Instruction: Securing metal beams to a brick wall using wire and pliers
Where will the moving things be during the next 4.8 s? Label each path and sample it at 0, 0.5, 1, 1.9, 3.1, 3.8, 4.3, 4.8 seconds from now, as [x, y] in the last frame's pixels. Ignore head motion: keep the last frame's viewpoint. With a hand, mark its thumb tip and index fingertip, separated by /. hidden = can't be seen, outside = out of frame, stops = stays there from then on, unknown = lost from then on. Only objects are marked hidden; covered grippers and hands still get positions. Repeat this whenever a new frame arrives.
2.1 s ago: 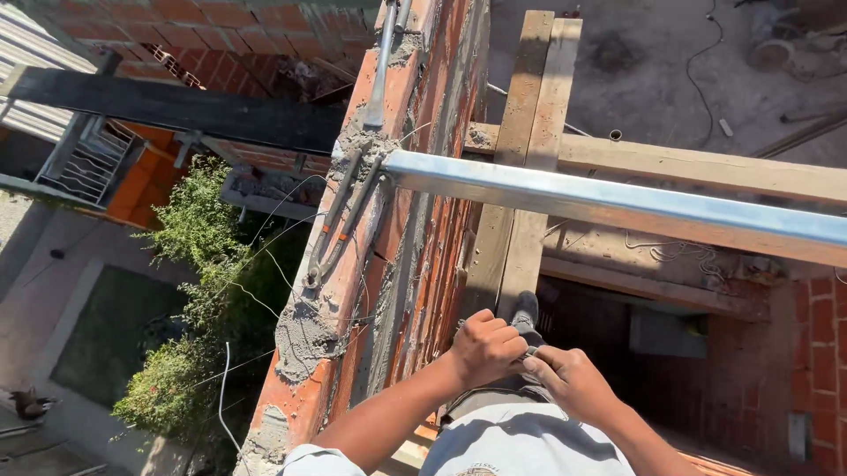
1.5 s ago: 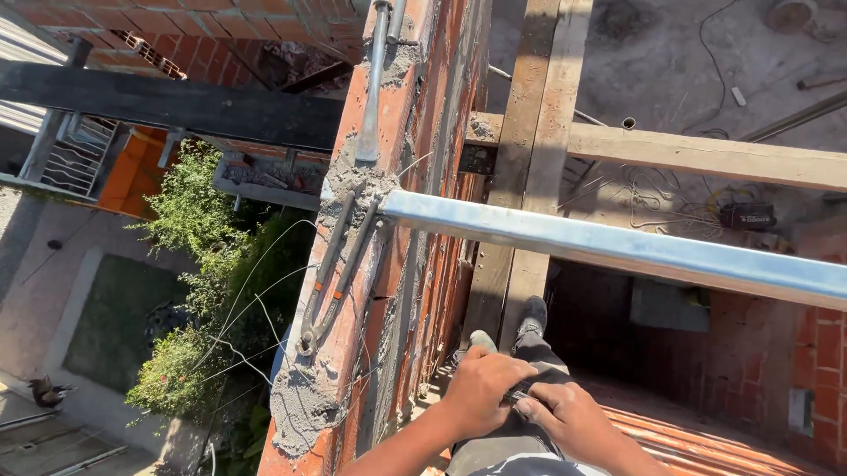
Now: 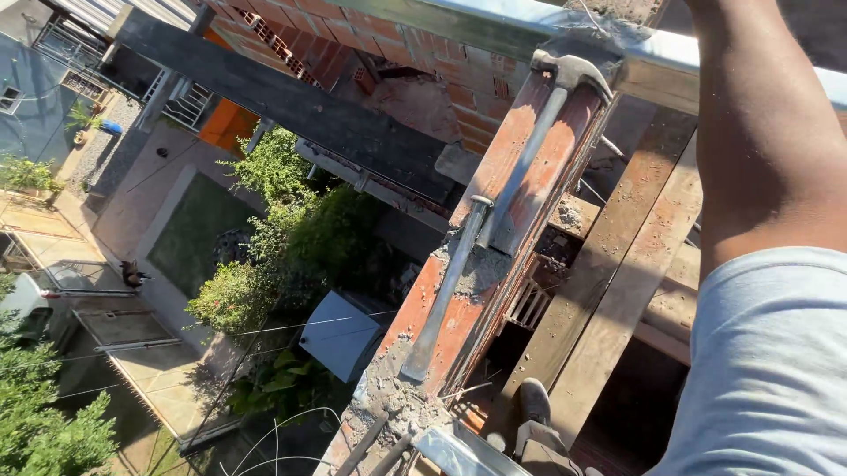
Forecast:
long steel pincers with orange bands: [373, 454] [373, 454] [373, 454] outside [370, 441] outside outside outside

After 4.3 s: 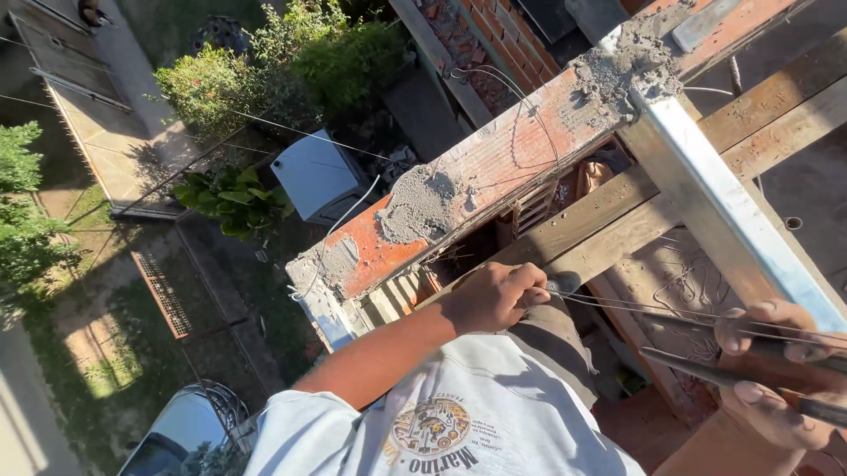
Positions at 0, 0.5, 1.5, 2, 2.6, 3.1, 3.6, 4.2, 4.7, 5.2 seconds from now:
long steel pincers with orange bands: [768, 370] outside outside outside outside [687, 441] [669, 418] [689, 466] outside outside
length of tie wire: [648, 308] [693, 324] hidden hidden hidden hidden hidden [697, 431] [663, 446] [663, 426]
left hand: [541, 302]/[537, 289] [673, 337]/[657, 319] unknown
right hand: [751, 392]/[795, 358] outside outside outside outside outside/[711, 458] [646, 445]/[689, 421] outside/[710, 451] outside outside

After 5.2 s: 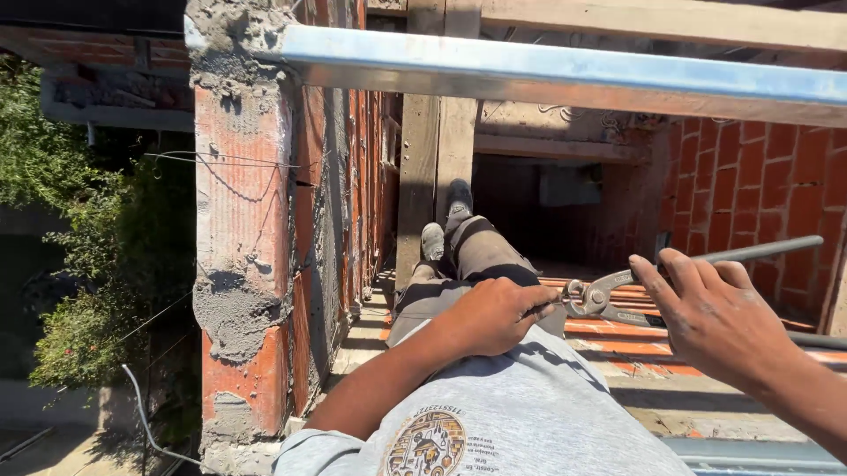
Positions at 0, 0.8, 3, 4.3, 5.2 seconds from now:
long steel pincers with orange bands: [648, 288] hidden [578, 228] [258, 68] [253, 40]
length of tie wire: [559, 299] hidden [504, 293] hidden hidden

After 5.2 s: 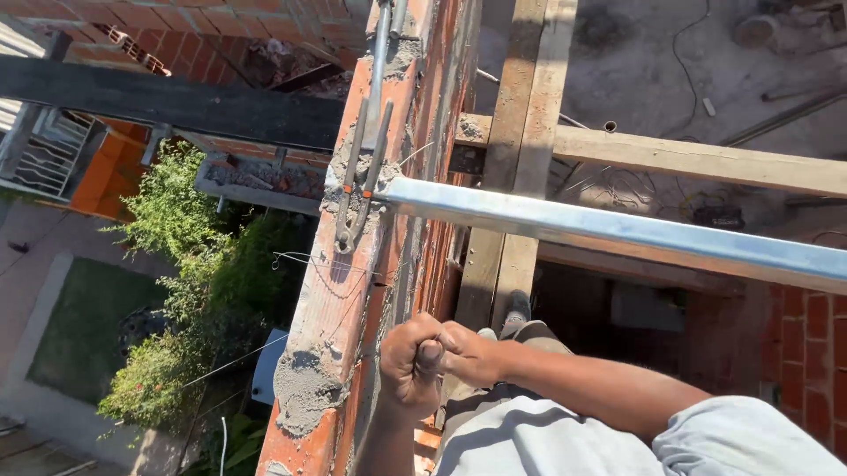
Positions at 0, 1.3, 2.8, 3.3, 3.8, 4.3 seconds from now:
length of tie wire: hidden [633, 425] [758, 440] [758, 465] outside [761, 472]
left hand: [432, 349]/[450, 342] [513, 430]/[514, 424] [602, 440]/[606, 441] [589, 422]/[588, 426] [534, 413]/[537, 416] [510, 406]/[539, 402]
right hand: [433, 354]/[416, 363] [675, 422]/[685, 400] [692, 406]/[686, 405] [838, 451]/[838, 453] outside [804, 415]/[777, 430]

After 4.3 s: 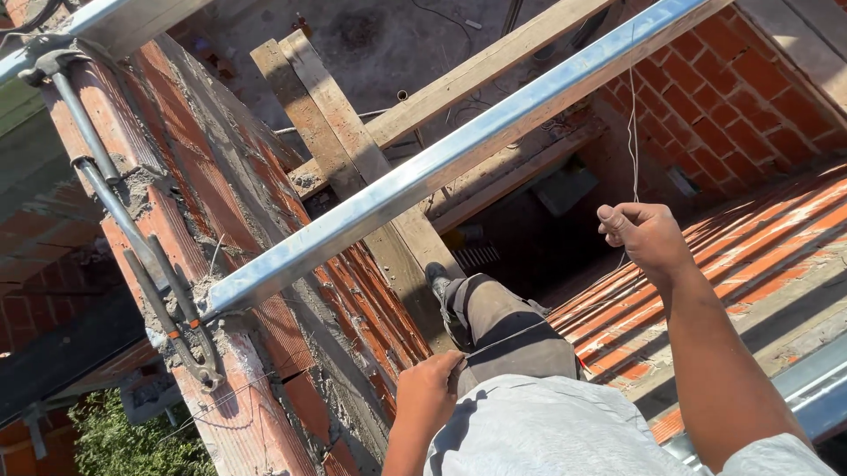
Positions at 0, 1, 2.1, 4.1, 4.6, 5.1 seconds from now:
length of tie wire: [615, 268] [574, 265] [560, 260] [591, 322] [593, 303] [610, 327]
left hand: [446, 381]/[463, 358] [440, 358]/[443, 356] [448, 344]/[450, 359] [439, 370]/[435, 381] [442, 355]/[444, 362] [448, 365]/[434, 386]
right hand: [600, 207]/[600, 231] [649, 170]/[657, 213] [689, 190]/[687, 217] unknown

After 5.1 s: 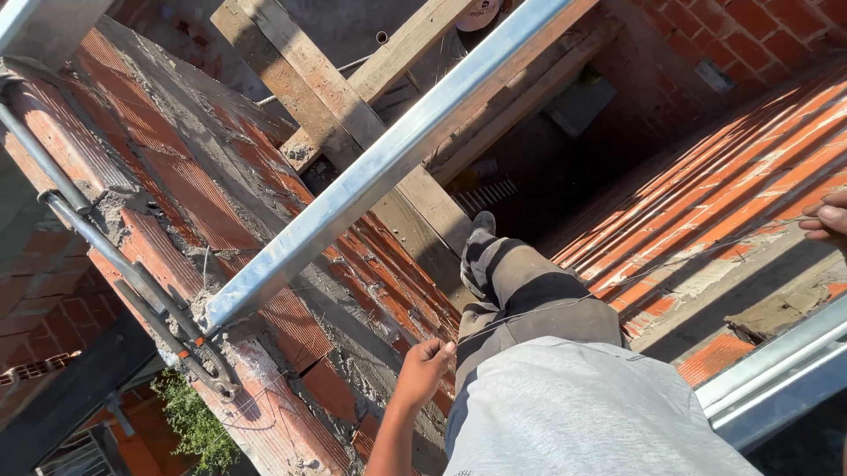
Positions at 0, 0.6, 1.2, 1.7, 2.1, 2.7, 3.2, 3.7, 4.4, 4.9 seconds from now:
length of tie wire: [622, 280] [630, 323] [610, 285] [604, 334] [648, 351] [599, 276] [579, 292] [602, 311] [628, 333] [615, 312]
left hand: [453, 343]/[441, 365] [477, 405]/[442, 417] [427, 371]/[425, 375] [441, 415]/[422, 438] [461, 422]/[446, 447] [450, 388]/[444, 414] [425, 393]/[419, 398] [416, 452]/[410, 456] outside [499, 406]/[486, 434]
right hand: [822, 219]/[822, 194] [805, 226]/[790, 197] [792, 251]/[778, 231] [775, 212]/[769, 209] [743, 216]/[709, 223] [812, 184]/[778, 184] [717, 196]/[708, 220] [742, 196]/[745, 217] [756, 185]/[742, 199] [716, 186]/[715, 207]

